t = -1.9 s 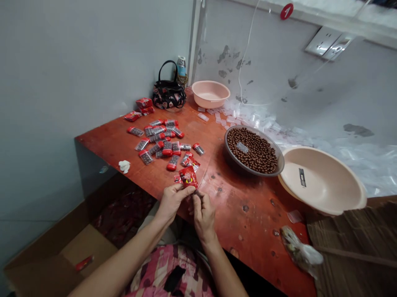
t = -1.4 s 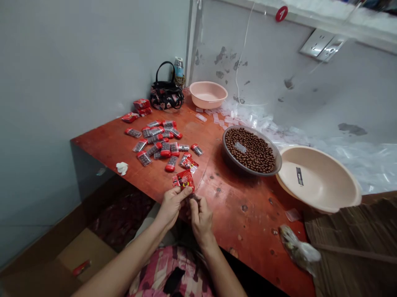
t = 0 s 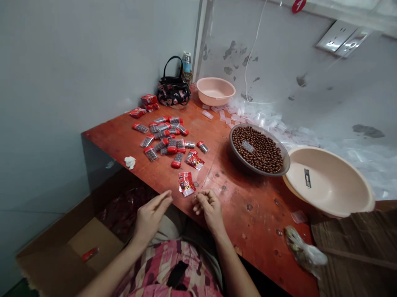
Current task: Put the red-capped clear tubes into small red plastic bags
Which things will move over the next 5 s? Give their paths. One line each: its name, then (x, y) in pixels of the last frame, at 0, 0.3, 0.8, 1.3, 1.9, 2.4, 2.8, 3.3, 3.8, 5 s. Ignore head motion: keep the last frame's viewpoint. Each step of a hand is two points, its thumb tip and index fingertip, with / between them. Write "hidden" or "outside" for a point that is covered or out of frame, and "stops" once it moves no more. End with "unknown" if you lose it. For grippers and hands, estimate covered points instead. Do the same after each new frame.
small red plastic bag: (187, 183) (187, 183) (186, 181) (186, 180) (175, 178) (172, 176) (180, 174) (187, 174) (189, 175) (194, 193)
red-capped clear tube: (203, 147) (203, 147) (203, 147) (203, 147) (200, 146) (191, 181) (188, 191) (193, 191) (192, 192) (191, 203)
left hand: (171, 201)/(171, 192) (188, 188)/(192, 182) (184, 189)/(191, 184) (181, 188)/(180, 174) (175, 178)/(175, 184) (170, 174)/(170, 174) (181, 175)/(181, 179) (190, 181)/(192, 182) (192, 184)/(194, 190) (195, 200)/(193, 206)
right hand: (200, 195)/(200, 196) (201, 192)/(200, 195) (191, 184)/(189, 181) (193, 180)/(190, 181) (202, 146)/(204, 145) (193, 186)/(193, 185) (190, 200)/(190, 198) (193, 200)/(193, 196) (193, 198)/(192, 198) (204, 184)/(203, 183)

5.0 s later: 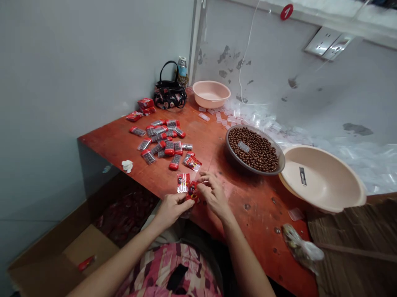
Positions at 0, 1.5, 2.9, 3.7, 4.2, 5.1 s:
small red plastic bag: (192, 194) (185, 184) hidden hidden hidden hidden
red-capped clear tube: (189, 204) (189, 196) hidden hidden hidden hidden
small red plastic bag: (183, 183) hidden (186, 180) (174, 188) (166, 179) (171, 174)
red-capped clear tube: (188, 158) (188, 158) (188, 158) (188, 158) (188, 158) (181, 187)
small red plastic bag: (194, 164) (194, 164) (194, 164) (193, 164) (197, 179) (196, 179)
left hand: (193, 201)/(191, 208) (188, 191)/(190, 195) (183, 188)/(189, 181) (175, 187)/(175, 191) (165, 179)/(166, 180) (171, 175)/(172, 175)
right hand: (201, 185)/(200, 184) (192, 203)/(194, 200) (190, 184)/(191, 177) (197, 166)/(197, 160) (184, 157)/(192, 162) (183, 193)/(186, 192)

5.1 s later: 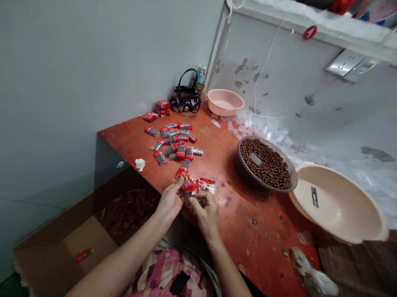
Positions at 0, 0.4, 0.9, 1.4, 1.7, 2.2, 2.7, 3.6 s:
small red plastic bag: (182, 177) (189, 177) (194, 180) (193, 187) (200, 199) (193, 182) (194, 183) (193, 189)
red-capped clear tube: (190, 192) (195, 189) (198, 194) (197, 200) (197, 199) (197, 198) (199, 200) (197, 202)
left hand: (183, 179)/(184, 179) (194, 184)/(196, 187) (197, 190)/(197, 193) (197, 196)/(197, 201) (200, 205)/(196, 211) (194, 189)/(197, 194) (197, 193)/(198, 193) (196, 197)/(199, 204)
right hand: (193, 199)/(195, 198) (197, 198)/(199, 197) (201, 197)/(202, 199) (201, 199)/(200, 197) (205, 189)/(203, 187) (200, 204)/(200, 198) (200, 206)/(201, 203) (199, 207)/(202, 203)

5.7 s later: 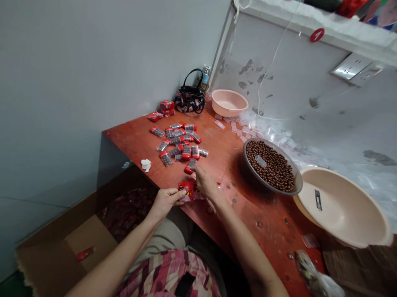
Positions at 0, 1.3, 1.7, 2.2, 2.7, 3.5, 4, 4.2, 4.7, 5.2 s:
small red plastic bag: hidden (197, 182) (202, 183) (202, 185) (207, 200) (201, 183) (198, 185) (201, 192) hidden hidden
red-capped clear tube: (190, 167) (201, 197) (203, 201) (203, 202) (204, 213) (205, 201) (203, 201) (202, 203) hidden hidden
right hand: (195, 175)/(189, 172) (205, 206)/(200, 203) (208, 205)/(201, 206) (209, 202)/(202, 206) (212, 183)/(209, 187) (204, 205)/(204, 203) (203, 207)/(207, 202) (203, 206)/(208, 199) (203, 205)/(206, 196) (212, 200)/(210, 197)

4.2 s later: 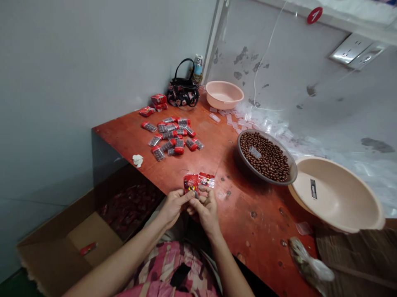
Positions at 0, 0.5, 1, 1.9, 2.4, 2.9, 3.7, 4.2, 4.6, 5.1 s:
small red plastic bag: (191, 182) (191, 182) (192, 181) (182, 177) (164, 170) (176, 171) (188, 170) (184, 174) (147, 181) hidden
red-capped clear tube: (198, 144) (198, 144) (198, 144) (198, 144) (201, 148) (186, 183) (192, 184) (187, 185) (153, 181) hidden
left hand: (192, 192)/(193, 197) (146, 202)/(155, 200) (191, 185)/(194, 180) (184, 181)/(183, 187) (168, 171)/(168, 173) (179, 171)/(179, 173) (192, 180)/(193, 184) (189, 181)/(191, 184) (158, 189)/(170, 184) (189, 182)/(193, 175)
right hand: (193, 199)/(200, 191) (194, 198)/(197, 188) (203, 192)/(202, 190) (195, 158)/(193, 159) (200, 152)/(202, 153) (190, 191)/(191, 190) (195, 190)/(197, 189) (194, 191)/(195, 186) (196, 187)/(198, 186) (201, 186)/(200, 186)

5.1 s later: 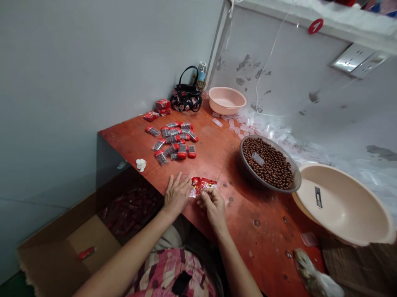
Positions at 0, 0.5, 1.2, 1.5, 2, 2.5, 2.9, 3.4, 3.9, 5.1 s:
small red plastic bag: (195, 186) (193, 184) (174, 184) (171, 179) (185, 179) (191, 177) (191, 174) (187, 176) (184, 179) (185, 182)
red-capped clear tube: (192, 151) (192, 151) (191, 154) (196, 171) (193, 192) (197, 192) (199, 188) (197, 190) (193, 193) (194, 199)
left hand: (192, 187)/(195, 180) (189, 188)/(191, 181) (175, 180)/(174, 185) (171, 177)/(171, 178) (188, 180)/(188, 183) (195, 186)/(197, 191) (196, 184)/(197, 187) (194, 186)/(197, 188) (194, 189)/(197, 192) (194, 187)/(200, 189)
right hand: (205, 192)/(203, 192) (198, 184)/(201, 177) (197, 153)/(193, 152) (200, 173)/(197, 177) (198, 198)/(192, 199) (202, 197)/(195, 197) (202, 195)/(196, 192) (200, 197)/(193, 197) (198, 199)/(192, 196) (200, 205)/(193, 201)

